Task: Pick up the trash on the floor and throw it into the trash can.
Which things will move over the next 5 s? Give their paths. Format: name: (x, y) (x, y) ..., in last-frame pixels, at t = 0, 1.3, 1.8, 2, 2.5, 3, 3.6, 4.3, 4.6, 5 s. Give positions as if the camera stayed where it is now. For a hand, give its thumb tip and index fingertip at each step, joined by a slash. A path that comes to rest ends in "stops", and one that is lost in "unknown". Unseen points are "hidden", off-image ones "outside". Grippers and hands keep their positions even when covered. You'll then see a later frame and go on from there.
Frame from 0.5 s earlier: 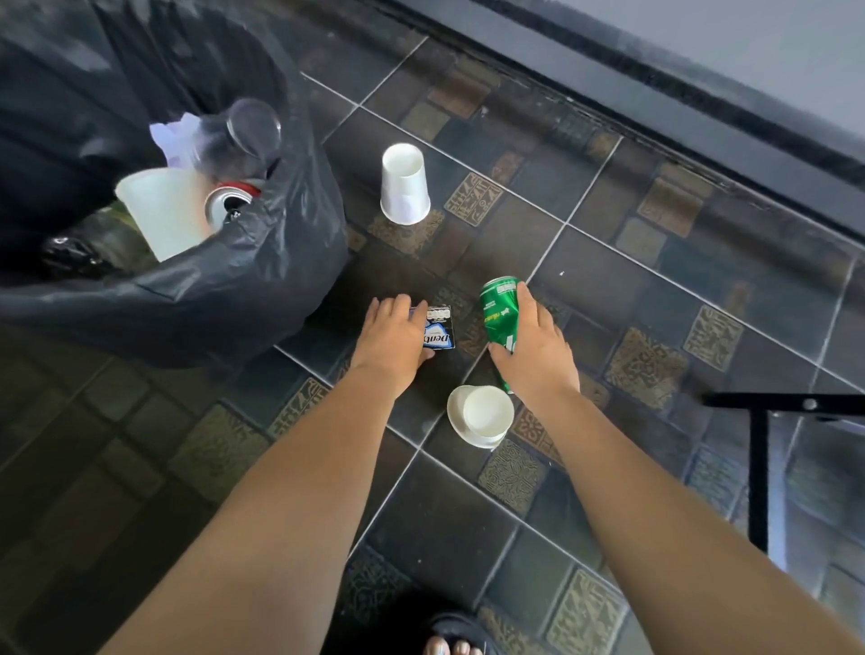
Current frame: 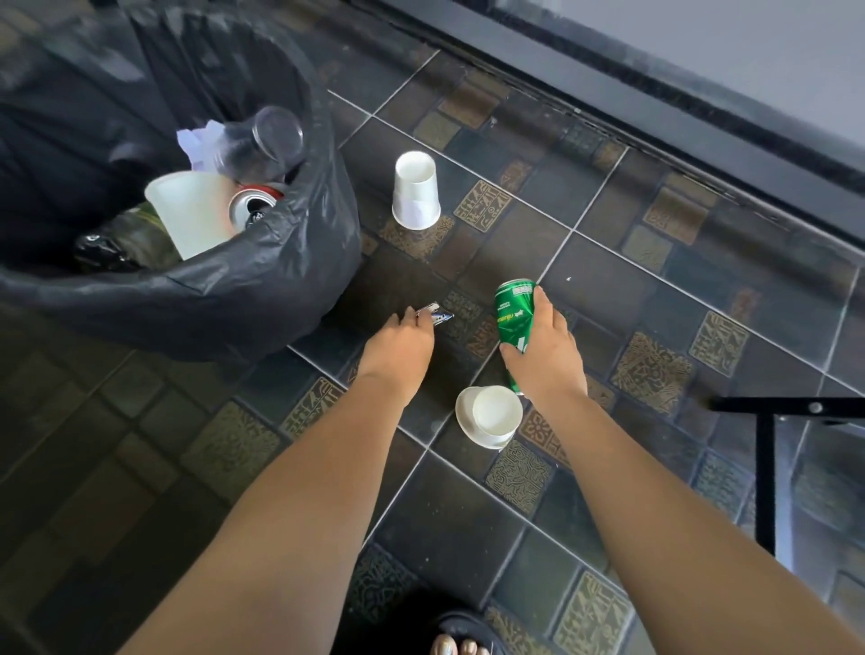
green soda can: (515, 319) (194, 135) (208, 150) stops
small white paper cup: (415, 192) (415, 192) (415, 192) (415, 192) (415, 192) (419, 180) (430, 195) (434, 6) outside (8, 137)
tall white paper cup: (491, 415) (491, 415) (491, 415) (491, 415) (491, 401) (500, 246) (502, 244) (544, 99) outside (80, 66)
left hand: (407, 334)/(420, 301) (102, 175)/(84, 146) (170, 189)/(149, 146) (312, 225)/(292, 174) (422, 302)/(404, 256) (443, 213)/(424, 161) (432, 209)/(440, 167) (439, 75)/outside (156, 62)/outside (37, 187)/outside
right hand: (506, 342)/(543, 286) (186, 125)/(206, 34) (283, 172)/(294, 104) (395, 251)/(411, 196) (483, 420)/(490, 364) (495, 254)/(518, 218) (496, 256)/(527, 197) (526, 98)/(615, 56) (289, 24)/outside (166, 145)/(189, 62)

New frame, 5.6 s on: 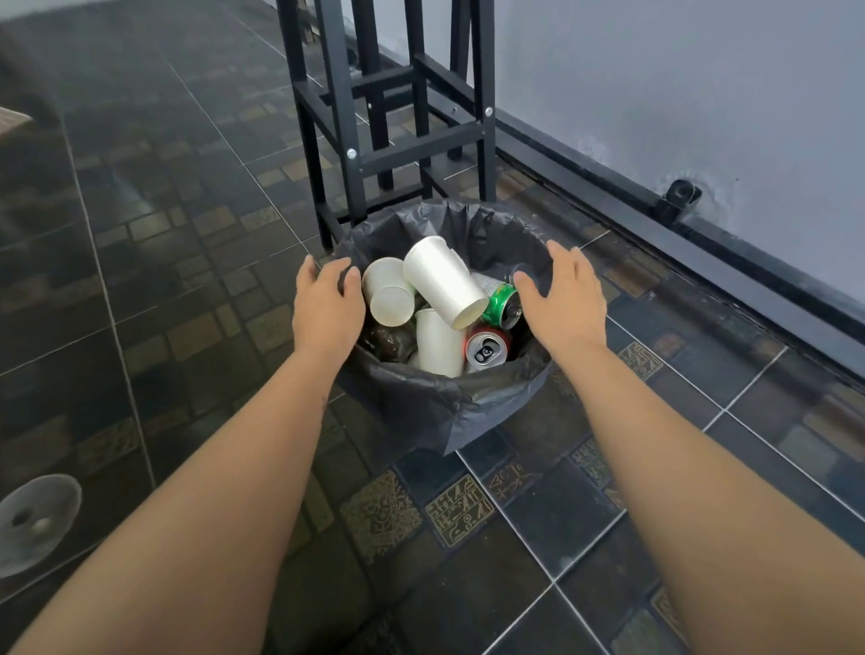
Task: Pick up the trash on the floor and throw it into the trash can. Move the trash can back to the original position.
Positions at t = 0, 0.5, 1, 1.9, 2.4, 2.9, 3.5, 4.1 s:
trash can with black liner: (443, 324) (446, 320) (491, 315) hidden hidden hidden hidden hidden
left hand: (350, 270)/(344, 259) (343, 294)/(358, 257) (351, 255)/(371, 198) unknown
right hand: (520, 272)/(551, 241) (547, 277)/(555, 238) (645, 275)/(658, 218) unknown

